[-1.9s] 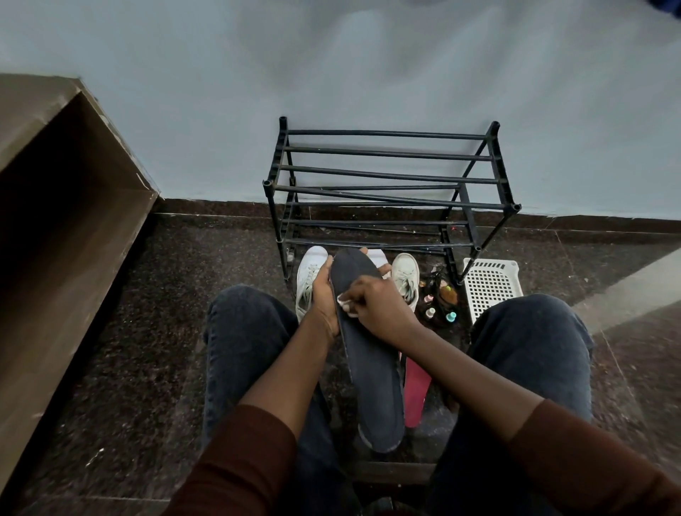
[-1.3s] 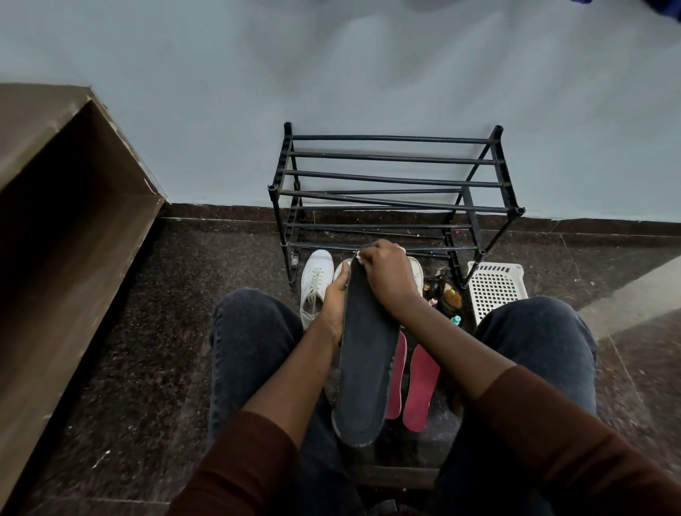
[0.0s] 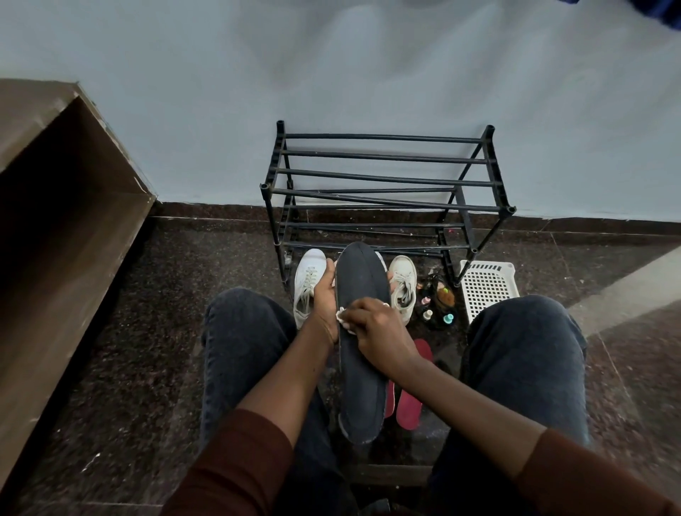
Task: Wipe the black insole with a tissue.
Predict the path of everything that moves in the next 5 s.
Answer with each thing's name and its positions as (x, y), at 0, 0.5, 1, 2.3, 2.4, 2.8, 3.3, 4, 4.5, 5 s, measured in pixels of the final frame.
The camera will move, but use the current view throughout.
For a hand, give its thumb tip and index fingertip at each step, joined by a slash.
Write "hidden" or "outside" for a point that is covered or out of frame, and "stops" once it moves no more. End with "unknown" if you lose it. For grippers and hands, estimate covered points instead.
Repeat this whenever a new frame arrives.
black insole: (360, 344) (364, 343) (365, 342) (364, 338) (361, 340) (365, 336) (364, 336) (367, 343) (357, 340) (363, 330)
white tissue: (344, 318) (364, 247) (366, 246) (358, 269) (342, 285) (372, 266) (354, 246) (355, 264) (343, 311) (374, 255)
left hand: (332, 259)/(371, 271) (345, 263)/(374, 269) (345, 261)/(376, 267) (332, 260)/(369, 270) (330, 255)/(365, 272) (326, 260)/(370, 269) (335, 260)/(372, 266) (335, 262)/(378, 274) (325, 253)/(369, 268) (349, 266)/(380, 271)
right hand: (353, 326)/(340, 321) (371, 248)/(369, 256) (372, 257)/(368, 261) (368, 271)/(363, 274) (349, 284)/(345, 283) (377, 273)/(375, 277) (359, 247)/(359, 250) (360, 265)/(360, 269) (353, 318)/(341, 309) (376, 260)/(378, 268)

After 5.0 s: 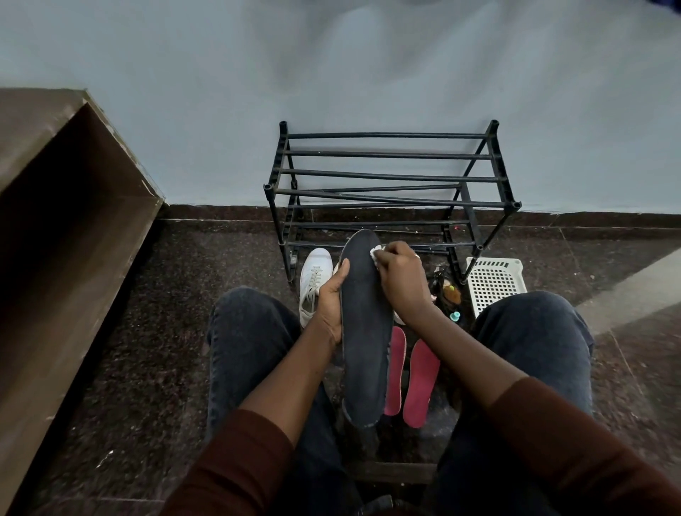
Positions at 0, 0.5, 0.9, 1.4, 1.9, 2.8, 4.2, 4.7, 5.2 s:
black insole: (366, 328) (367, 320) (357, 318) (367, 304) (359, 288) (357, 280) (362, 296) (356, 287) (346, 297)
white tissue: (377, 253) (377, 269) (348, 305) (377, 263) (345, 307) (346, 297) (356, 267) (349, 321) (359, 272)
left hand: (352, 264)/(382, 269) (336, 261)/(374, 270) (324, 253)/(361, 263) (338, 255)/(379, 265) (334, 259)/(371, 263) (338, 266)/(366, 264) (350, 267)/(376, 269) (336, 263)/(377, 271) (324, 273)/(358, 275)
right hand: (379, 258)/(380, 266) (378, 272)/(381, 282) (356, 307)/(351, 307) (381, 258)/(381, 264) (351, 316)/(343, 311) (354, 305)/(349, 305) (366, 277)/(357, 273) (359, 333)/(351, 329) (364, 275)/(362, 274)

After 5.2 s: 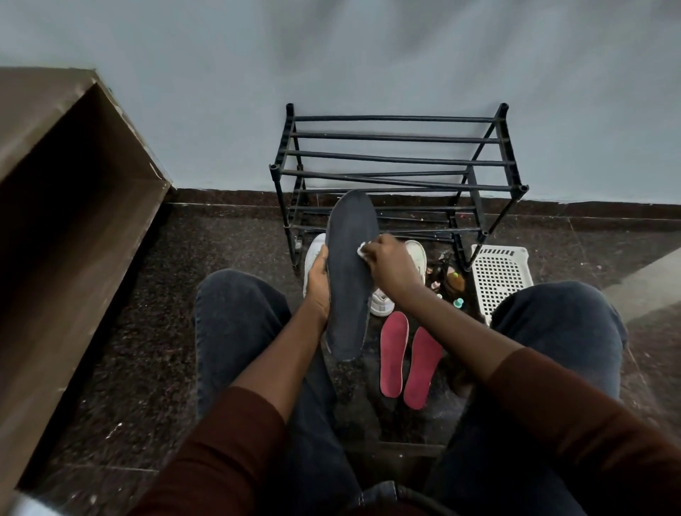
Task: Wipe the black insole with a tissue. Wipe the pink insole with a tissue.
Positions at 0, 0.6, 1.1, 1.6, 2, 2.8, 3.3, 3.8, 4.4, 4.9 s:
black insole: (349, 276) (356, 299) (360, 356) (349, 365) stops
white tissue: (363, 250) (371, 307) (371, 361) (360, 366) (361, 366) (398, 374) (397, 349) (388, 271) (342, 255) (336, 230)
pink insole: (393, 354) (393, 354) (393, 354) (393, 354) (393, 354) (394, 361) (393, 334) (377, 258) (352, 230) (352, 221)
left hand: (327, 251)/(362, 254) (342, 279)/(364, 288) (349, 348)/(346, 354) (340, 362)/(333, 358) (332, 363)/(324, 355) (387, 361)/(383, 361) (391, 329)/(405, 338) (371, 254)/(400, 257) (342, 223)/(374, 233) (342, 225)/(362, 226)
right hand: (368, 253)/(366, 252) (370, 309)/(367, 307) (370, 356)/(371, 359) (356, 362)/(357, 365) (360, 361)/(359, 363) (398, 367)/(397, 368) (394, 352)/(397, 349) (391, 270)/(388, 266) (343, 255)/(334, 252) (340, 229)/(335, 228)

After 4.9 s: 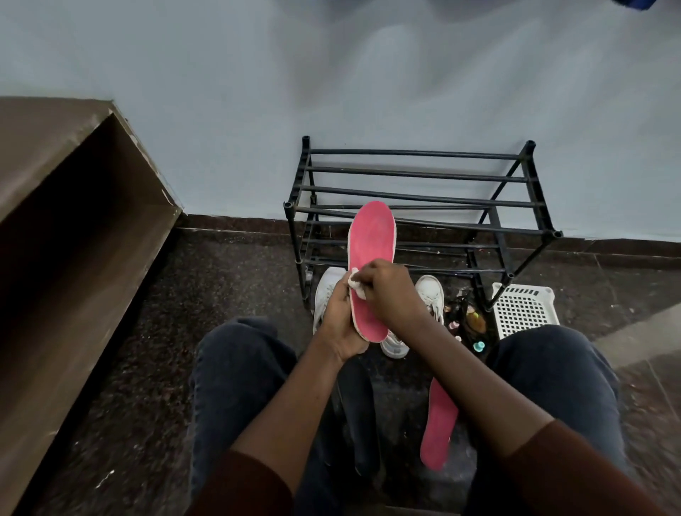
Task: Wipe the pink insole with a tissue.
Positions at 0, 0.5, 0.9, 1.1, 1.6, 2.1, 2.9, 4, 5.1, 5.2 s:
white tissue: (355, 283) (359, 303) (354, 306) (365, 334) (360, 308) (374, 277) (376, 292) (373, 335) (376, 299) (383, 285)
pink insole: (370, 266) (368, 273) (363, 271) (361, 275) (361, 281) (368, 274) stops
left hand: (361, 277)/(383, 277) (357, 277)/(390, 283) (349, 279)/(389, 282) (347, 280)/(384, 283) (340, 274)/(385, 284) (356, 282)/(385, 285) (356, 285)/(384, 285) (355, 275)/(388, 282) stops
right hand: (359, 283)/(354, 280) (369, 307)/(359, 303) (363, 306)/(350, 304) (369, 329)/(363, 332) (368, 309)/(354, 300) (375, 287)/(376, 289) (380, 287)/(374, 281) (386, 329)/(371, 324) (388, 292)/(374, 285) (392, 280)/(381, 272)

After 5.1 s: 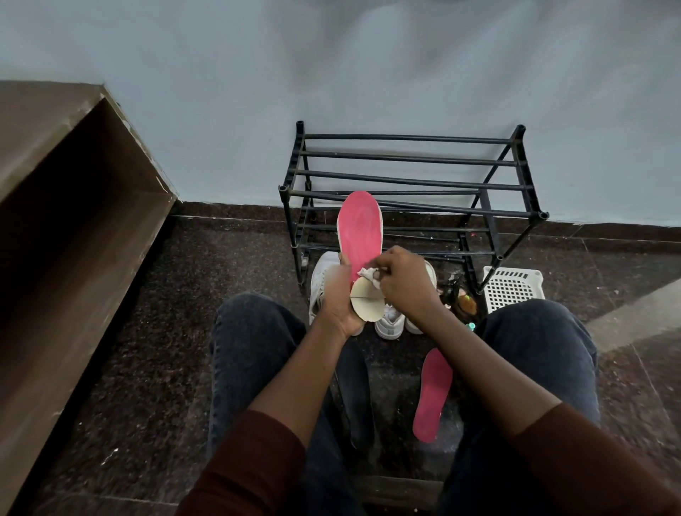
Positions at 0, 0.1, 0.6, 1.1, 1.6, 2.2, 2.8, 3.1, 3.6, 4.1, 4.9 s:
white tissue: (369, 276) (375, 262) (360, 310) (354, 280) (356, 293) (363, 316) (381, 287) (399, 291) (378, 304) (357, 285) (358, 302)
left hand: (348, 255)/(382, 262) (349, 252)/(382, 258) (337, 256)/(386, 263) (343, 256)/(383, 262) (342, 255)/(391, 265) (341, 258)/(383, 276) (348, 263)/(368, 257) (350, 261)/(367, 251) (348, 262)/(366, 253) (334, 258)/(387, 260) (350, 261)/(397, 271)
right hand: (380, 269)/(367, 262) (383, 257)/(373, 250) (370, 305)/(357, 305) (363, 277)/(351, 270) (361, 294)/(354, 285) (371, 318)/(361, 322) (391, 286)/(376, 279) (408, 285)/(393, 286) (386, 303)/(374, 300) (366, 291)/(356, 286) (367, 309)/(352, 301)

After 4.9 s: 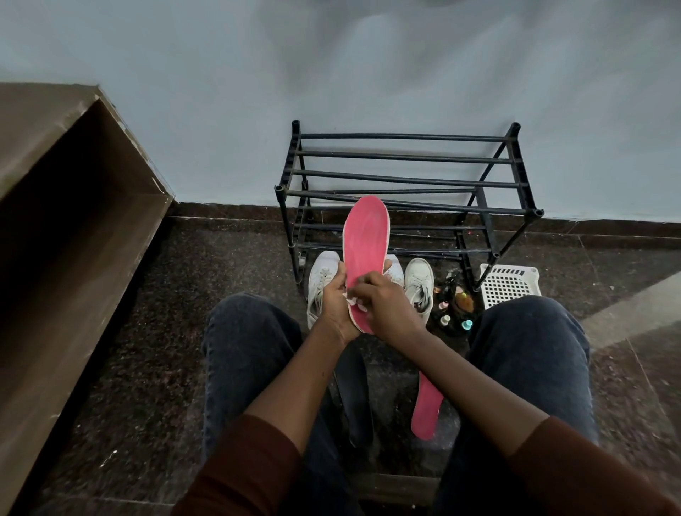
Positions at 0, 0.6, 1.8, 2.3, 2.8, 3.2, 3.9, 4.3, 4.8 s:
white tissue: (354, 301) (359, 301) (370, 281) (364, 304) (367, 334) (376, 287) (359, 283) (365, 252) (360, 289)
pink insole: (365, 263) (370, 264) (376, 263) (372, 265) (359, 262) (367, 261) (379, 263) (384, 268) (379, 264)
left hand: (346, 260)/(393, 269) (350, 262)/(397, 273) (361, 263)/(391, 272) (348, 261)/(395, 269) (337, 257)/(378, 261) (348, 260)/(394, 266) (373, 271)/(382, 280) (367, 269)/(387, 271) (357, 266)/(390, 273)
right hand: (364, 307)/(349, 300) (369, 304)/(356, 294) (379, 285)/(371, 279) (371, 305)/(360, 300) (381, 333)/(360, 331) (381, 286)/(373, 279) (368, 279)/(356, 271) (377, 252)/(373, 251) (374, 285)/(364, 278)

